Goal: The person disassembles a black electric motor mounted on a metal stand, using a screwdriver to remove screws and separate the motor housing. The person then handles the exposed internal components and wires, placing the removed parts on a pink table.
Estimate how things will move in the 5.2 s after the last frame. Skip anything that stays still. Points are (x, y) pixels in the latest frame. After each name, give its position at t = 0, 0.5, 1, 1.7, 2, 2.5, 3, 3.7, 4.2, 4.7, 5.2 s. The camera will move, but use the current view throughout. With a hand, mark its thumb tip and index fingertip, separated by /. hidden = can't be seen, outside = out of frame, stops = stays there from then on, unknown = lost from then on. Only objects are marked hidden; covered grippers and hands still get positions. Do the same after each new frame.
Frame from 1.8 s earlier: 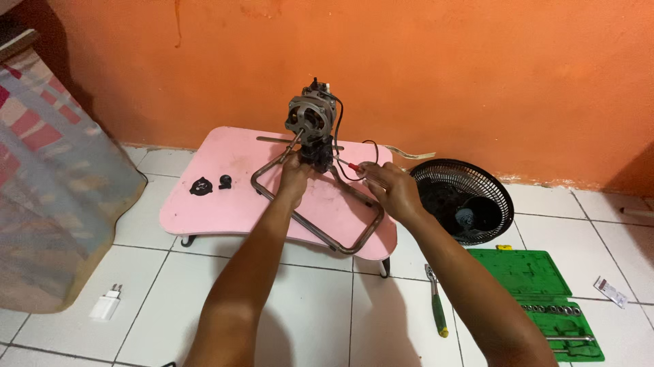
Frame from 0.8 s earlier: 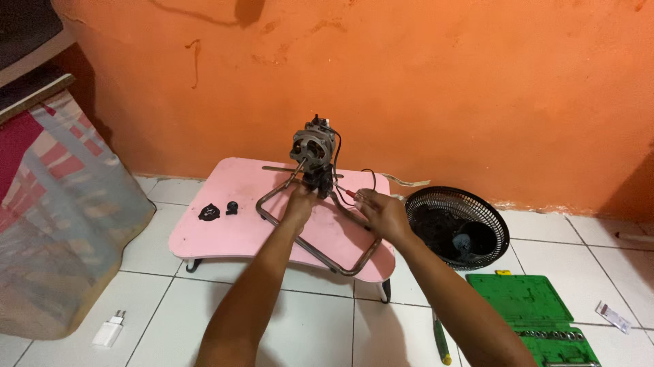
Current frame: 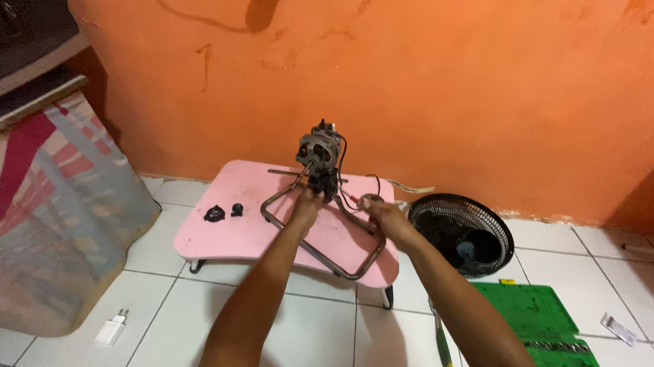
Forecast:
left hand: (323, 191)/(326, 183) (322, 192)/(327, 184) (317, 193)/(323, 183) (315, 189)/(321, 181) (314, 181)/(316, 177) (311, 185)/(312, 175) (310, 185)/(311, 175) (313, 181)/(315, 174) stops
right hand: (366, 200)/(358, 208) (375, 195)/(366, 200) (369, 203)/(367, 208) (374, 199)/(368, 203) (370, 205)/(372, 198) (368, 210)/(379, 205) (369, 206)/(375, 207) (366, 206)/(373, 201) (370, 206)/(377, 208) (372, 203)/(368, 213) (364, 212)/(369, 213)

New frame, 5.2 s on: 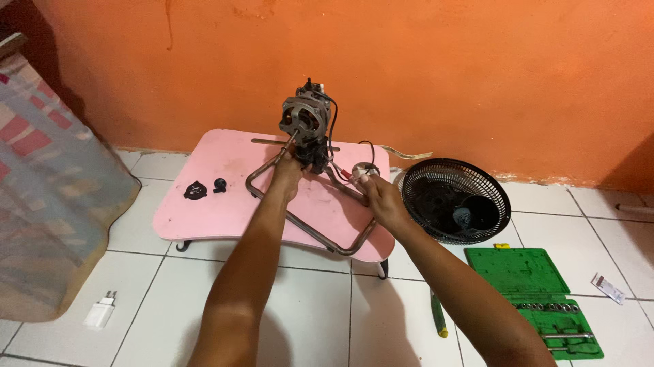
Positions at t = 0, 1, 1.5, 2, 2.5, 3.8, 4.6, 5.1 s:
fan motor on metal stand: (309, 138) (310, 136) (316, 140) (325, 141) (328, 142) (355, 122) (335, 137) (329, 141)
red-handled screwdriver: (346, 174) (346, 204) (367, 177) (395, 188) (341, 164) (376, 149) (347, 162) (341, 168)
left hand: (304, 149)/(306, 141) (303, 149)/(306, 141) (306, 160)/(309, 153) (306, 161)/(313, 156) (276, 178)/(278, 177) (289, 187)/(294, 187) (282, 182)/(283, 183) (278, 169)/(279, 160)
right hand: (359, 181)/(364, 181) (363, 222)/(369, 212) (368, 191)/(370, 182) (386, 190)/(396, 195) (322, 173)/(335, 159) (345, 152)/(344, 151) (322, 162)/(328, 155) (325, 172)/(329, 157)

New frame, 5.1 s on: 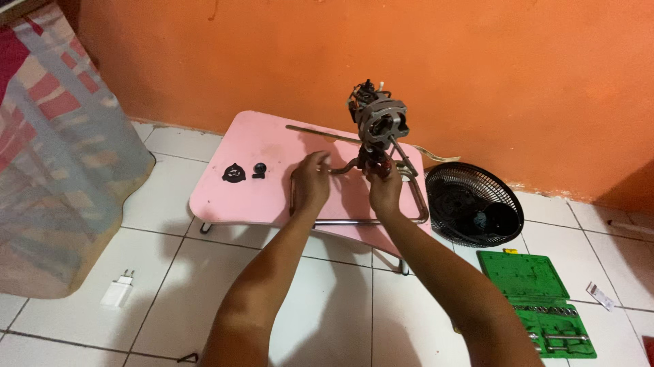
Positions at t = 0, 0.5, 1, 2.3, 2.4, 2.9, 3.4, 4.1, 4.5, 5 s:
fan motor on metal stand: (377, 138) (370, 136) (359, 138) (365, 136) stops
red-handled screwdriver: (384, 166) (389, 176) (398, 159) (396, 146) stops
left hand: (325, 162)/(325, 153) (357, 147)/(356, 145) (344, 157)/(346, 150) (354, 155)/(355, 150) (354, 156)/(355, 149) (353, 154)/(353, 148) (352, 155)/(351, 147) (354, 154)/(354, 148) stops
right hand: (367, 168)/(373, 154) (382, 186)/(378, 171) (386, 176)/(384, 175) (379, 156)/(373, 154) (378, 156)/(374, 156) (377, 159)/(374, 158) stops

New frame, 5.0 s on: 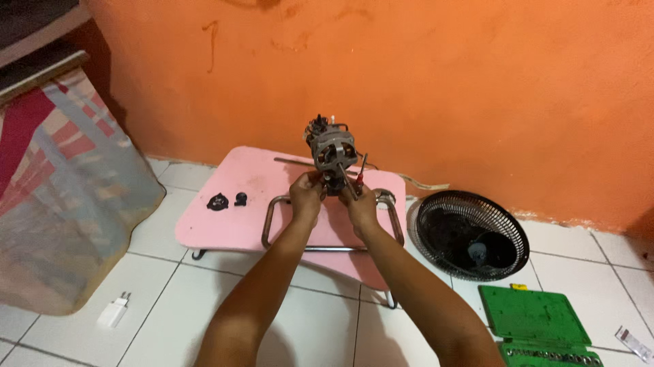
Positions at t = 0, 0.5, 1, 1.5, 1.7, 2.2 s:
fan motor on metal stand: (332, 163) (331, 163) (333, 165) (331, 163) (328, 163) (301, 157)
red-handled screwdriver: (360, 177) (360, 178) (363, 177) (362, 179) (359, 181) (346, 180)
left hand: (323, 180)/(324, 173) (323, 182)/(326, 176) (340, 194)/(327, 178) (332, 195)/(326, 179) (331, 189)/(327, 182) (310, 184)/(307, 175)
right hand: (343, 188)/(342, 187) (343, 190)/(343, 191) (350, 186)/(345, 188) (345, 188)/(340, 191) (339, 190)/(335, 190) (327, 190)/(324, 186)

